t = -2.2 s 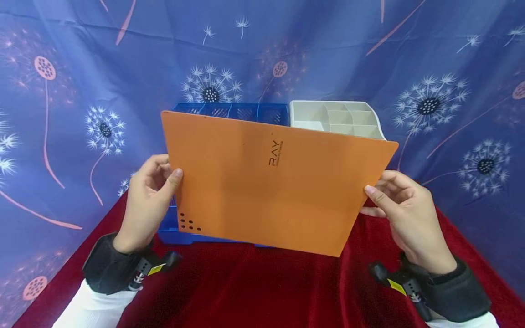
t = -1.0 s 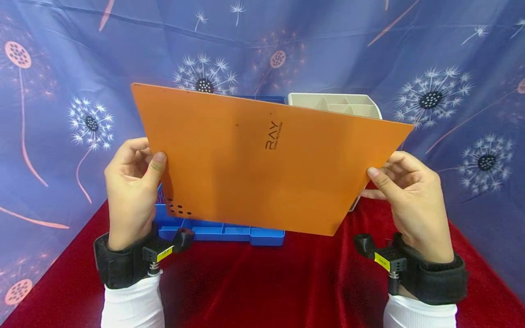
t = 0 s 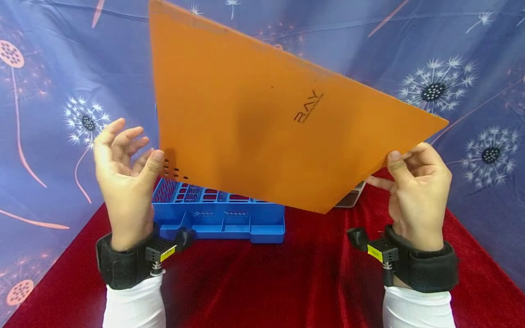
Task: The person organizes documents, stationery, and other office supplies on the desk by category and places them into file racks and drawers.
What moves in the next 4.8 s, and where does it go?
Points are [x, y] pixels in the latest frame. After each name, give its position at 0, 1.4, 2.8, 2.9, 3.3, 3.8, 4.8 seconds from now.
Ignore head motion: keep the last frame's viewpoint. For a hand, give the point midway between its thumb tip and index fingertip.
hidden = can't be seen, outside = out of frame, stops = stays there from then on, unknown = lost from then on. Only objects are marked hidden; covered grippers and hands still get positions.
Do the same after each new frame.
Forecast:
orange folder: [262, 132] [258, 94] [261, 154] [264, 155] [276, 163] [271, 166] [217, 95]
left hand: [147, 135] [210, 147] [196, 156] [199, 156] [214, 170] [210, 175] [177, 139]
right hand: [402, 154] [372, 145] [329, 169] [332, 166] [346, 169] [340, 173] [331, 212]

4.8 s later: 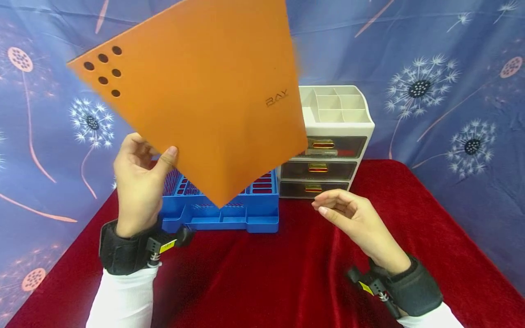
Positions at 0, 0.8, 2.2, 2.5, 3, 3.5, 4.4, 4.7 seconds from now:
orange folder: [209, 96] [162, 85] [223, 121] [225, 122] [230, 127] [238, 129] [251, 125] [245, 127]
left hand: [170, 140] [162, 132] [220, 152] [228, 155] [235, 158] [244, 160] [258, 161] [252, 158]
right hand: [324, 208] [323, 214] [315, 215] [313, 214] [311, 214] unknown

